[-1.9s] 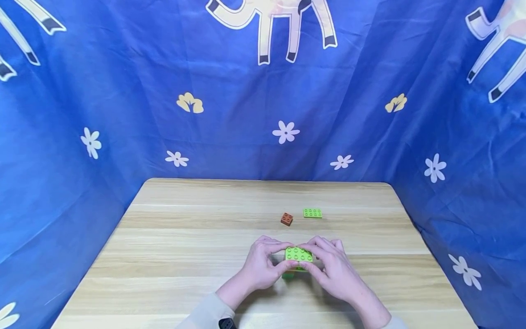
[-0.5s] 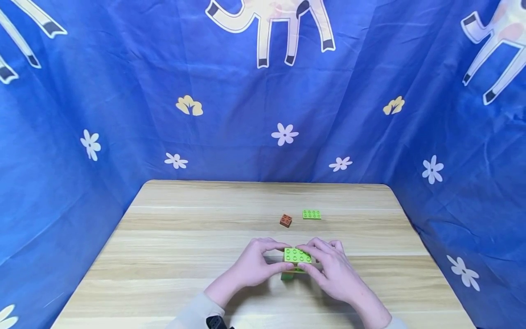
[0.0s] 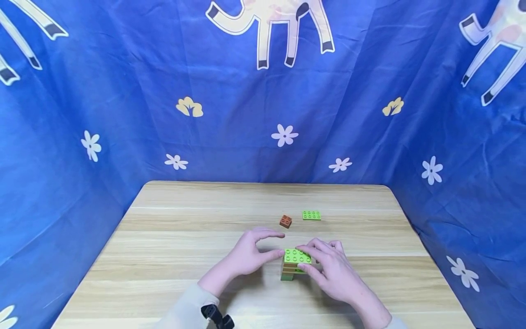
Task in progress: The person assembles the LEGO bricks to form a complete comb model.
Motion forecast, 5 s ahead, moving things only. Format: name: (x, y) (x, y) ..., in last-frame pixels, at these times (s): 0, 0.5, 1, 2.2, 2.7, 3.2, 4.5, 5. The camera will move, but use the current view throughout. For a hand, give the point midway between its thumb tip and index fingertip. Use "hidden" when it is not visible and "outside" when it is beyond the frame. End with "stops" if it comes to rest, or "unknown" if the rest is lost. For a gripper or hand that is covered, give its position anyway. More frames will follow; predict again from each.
brown square LEGO brick: (286, 221) (286, 221) (286, 221) (285, 223) (284, 224) (281, 219) (289, 247) (290, 251)
left hand: (271, 245) (266, 231) (268, 223) (274, 223) (273, 225) (272, 220) (282, 250) (283, 255)

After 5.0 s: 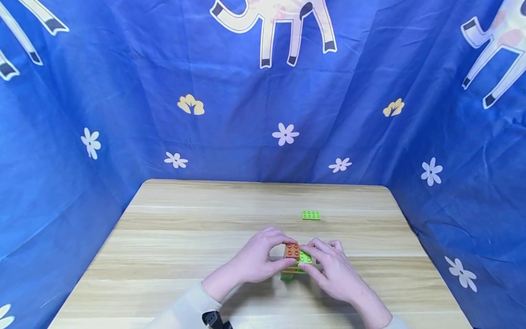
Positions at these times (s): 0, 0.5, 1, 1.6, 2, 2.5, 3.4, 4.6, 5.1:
right hand: (284, 259) (284, 259) (284, 258) (285, 257) (284, 258) (284, 258) (289, 251) (302, 217) (301, 212)

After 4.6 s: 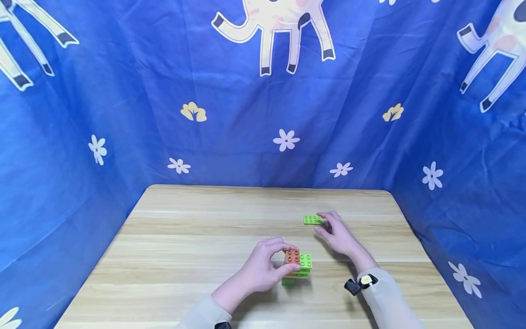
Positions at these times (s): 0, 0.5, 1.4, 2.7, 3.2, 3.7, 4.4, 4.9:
lime green flat LEGO plate: (312, 219) (313, 220) (314, 220) (312, 221) (311, 227) (306, 236) (301, 249) (299, 252)
right hand: (303, 222) (303, 217) (300, 220) (298, 221) (296, 228) (292, 238) (286, 251) (284, 256)

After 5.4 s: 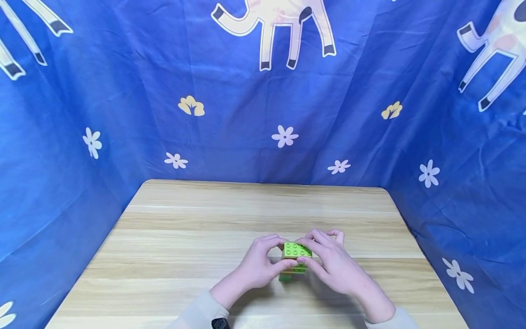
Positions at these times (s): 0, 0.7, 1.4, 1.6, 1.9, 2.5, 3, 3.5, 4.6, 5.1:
brown square LEGO brick: hidden hidden hidden hidden hidden hidden (290, 252) (288, 244) (288, 231) (287, 228)
lime green flat LEGO plate: (298, 250) (298, 250) (298, 250) (298, 250) (299, 251) (298, 249) (298, 243) (296, 235) (294, 223) (293, 220)
green and brown LEGO comb assembly: (292, 271) (291, 270) (292, 270) (292, 270) (292, 270) (291, 269) (292, 264) (292, 257) (289, 251) (289, 249)
left hand: (283, 257) (282, 252) (282, 255) (282, 256) (282, 257) (281, 253) (281, 246) (278, 237) (273, 234) (272, 232)
right hand: (282, 252) (281, 253) (281, 254) (282, 254) (282, 254) (282, 252) (285, 245) (286, 240) (287, 233) (287, 231)

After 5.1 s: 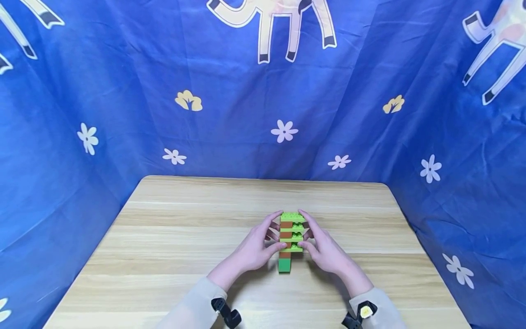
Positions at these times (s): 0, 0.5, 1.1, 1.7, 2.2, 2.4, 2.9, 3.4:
brown square LEGO brick: (286, 225) (286, 222) (283, 218) stops
lime green flat LEGO plate: (293, 218) (292, 215) (289, 211) stops
left hand: (272, 229) (271, 226) (268, 223) stops

